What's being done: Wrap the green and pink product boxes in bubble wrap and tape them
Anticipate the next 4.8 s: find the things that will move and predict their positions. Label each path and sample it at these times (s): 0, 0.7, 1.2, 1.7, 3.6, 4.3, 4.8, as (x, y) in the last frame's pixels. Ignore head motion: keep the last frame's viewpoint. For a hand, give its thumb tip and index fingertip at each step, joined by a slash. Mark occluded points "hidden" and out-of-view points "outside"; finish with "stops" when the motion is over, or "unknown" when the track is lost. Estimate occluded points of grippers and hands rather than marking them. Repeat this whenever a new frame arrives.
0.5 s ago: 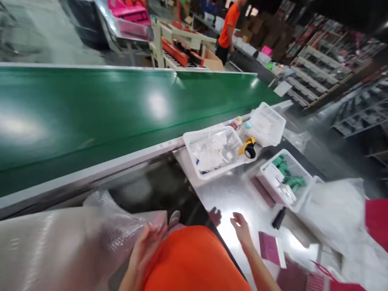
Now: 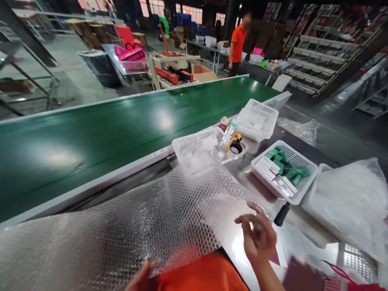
pink product box: (275, 255) (275, 255) (267, 248) (244, 193) (235, 207) stops
green product box: hidden hidden hidden hidden (301, 171) (242, 199) (239, 202)
long bubble wrap sheet: (139, 230) (189, 213) (200, 205) (202, 208) stops
left hand: (149, 255)/(154, 260) (207, 215)/(213, 200) (229, 210)/(229, 200) unknown
right hand: (237, 217)/(244, 209) (227, 219)/(229, 206) (275, 254)/(276, 246) (245, 197)/(252, 189) (296, 172)/(301, 172) (241, 200)/(245, 194) (235, 206)/(242, 197)

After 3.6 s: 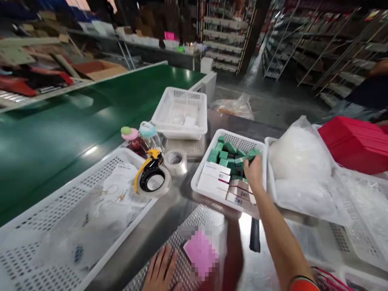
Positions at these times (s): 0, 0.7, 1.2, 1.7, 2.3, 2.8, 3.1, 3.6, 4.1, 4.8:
pink product box: (201, 253) (201, 253) (191, 259) (178, 268) (180, 276) (180, 276) (180, 276) (173, 278) (177, 256) (176, 260)
green product box: (251, 157) (199, 243) (195, 254) (184, 269) (187, 272) (187, 272) (187, 272) (187, 272) (175, 277) (175, 283)
green product box: hidden hidden hidden hidden hidden (238, 164) (193, 233) (193, 261) (184, 270) (186, 273)
long bubble wrap sheet: (179, 259) (179, 259) (179, 259) (179, 259) (179, 259) (179, 259) (179, 259) (179, 259) (179, 259) outside
left hand: (174, 275)/(178, 252) (176, 276)/(176, 249) (169, 277)/(166, 250) (164, 283)/(164, 254) (167, 280)/(169, 257) (165, 278)/(169, 255) (165, 280)/(166, 251) (165, 289)/(162, 259) (167, 285)/(166, 260) outside/(181, 284)
right hand: (247, 162)/(252, 158) (197, 248)/(200, 230) (188, 270)/(195, 245) (179, 281)/(187, 254) (224, 169)/(231, 159) (243, 164)/(244, 159) (192, 247)/(196, 222) (195, 271)/(195, 249) (177, 286)/(186, 257) (228, 236)/(232, 224)

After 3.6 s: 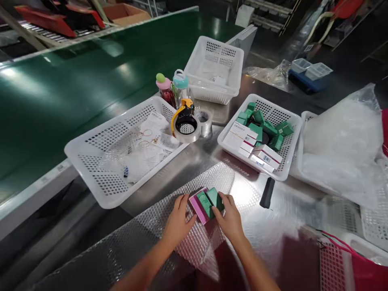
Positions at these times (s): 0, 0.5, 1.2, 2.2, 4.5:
pink product box: (197, 207) (201, 194) (201, 195) (201, 193) (221, 187)
green product box: (205, 205) (198, 206) (200, 209) (197, 204) (221, 197)
green product box: (215, 200) (206, 204) (209, 205) (207, 204) (229, 194)
long bubble wrap sheet: (158, 238) (158, 238) (159, 234) (136, 243) (137, 247)
left hand: (191, 212)/(189, 193) (192, 210)/(191, 195) (203, 225)/(206, 209) (204, 207)/(196, 210) (216, 203)/(214, 204)
right hand: (216, 205)/(217, 192) (201, 211)/(210, 195) (244, 193)/(249, 185) (216, 225)/(212, 235) (220, 205)/(228, 189)

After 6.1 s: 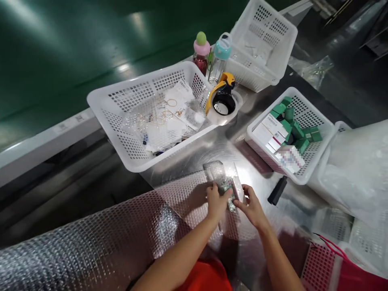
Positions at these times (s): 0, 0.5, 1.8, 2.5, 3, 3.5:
pink product box: (227, 192) (208, 192) hidden hidden hidden hidden
long bubble wrap sheet: (136, 234) (119, 244) (143, 225) (142, 219) stops
black utility knife: (277, 191) (277, 191) (277, 191) (280, 189) (220, 217) (205, 193)
left hand: (231, 190)/(223, 185) (197, 198)/(191, 199) (207, 211)/(211, 191) (205, 204)/(206, 192) (197, 201)/(197, 183) (195, 198)/(194, 180)
right hand: (234, 199)/(238, 188) (203, 208)/(223, 184) (220, 200)/(227, 189) (277, 189)/(292, 191) (222, 230)/(220, 216) (212, 212)/(211, 199)

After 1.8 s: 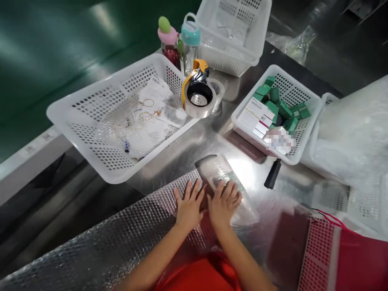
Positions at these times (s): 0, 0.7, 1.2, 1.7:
black utility knife: (273, 174) (274, 171) (217, 209) (200, 188)
left hand: (205, 206)/(206, 186) (201, 200)/(201, 188) (193, 199)/(190, 180) (191, 196)/(187, 179)
right hand: (216, 194)/(221, 181) (272, 171)/(286, 171) (220, 222)/(218, 209) (209, 207)/(208, 193)

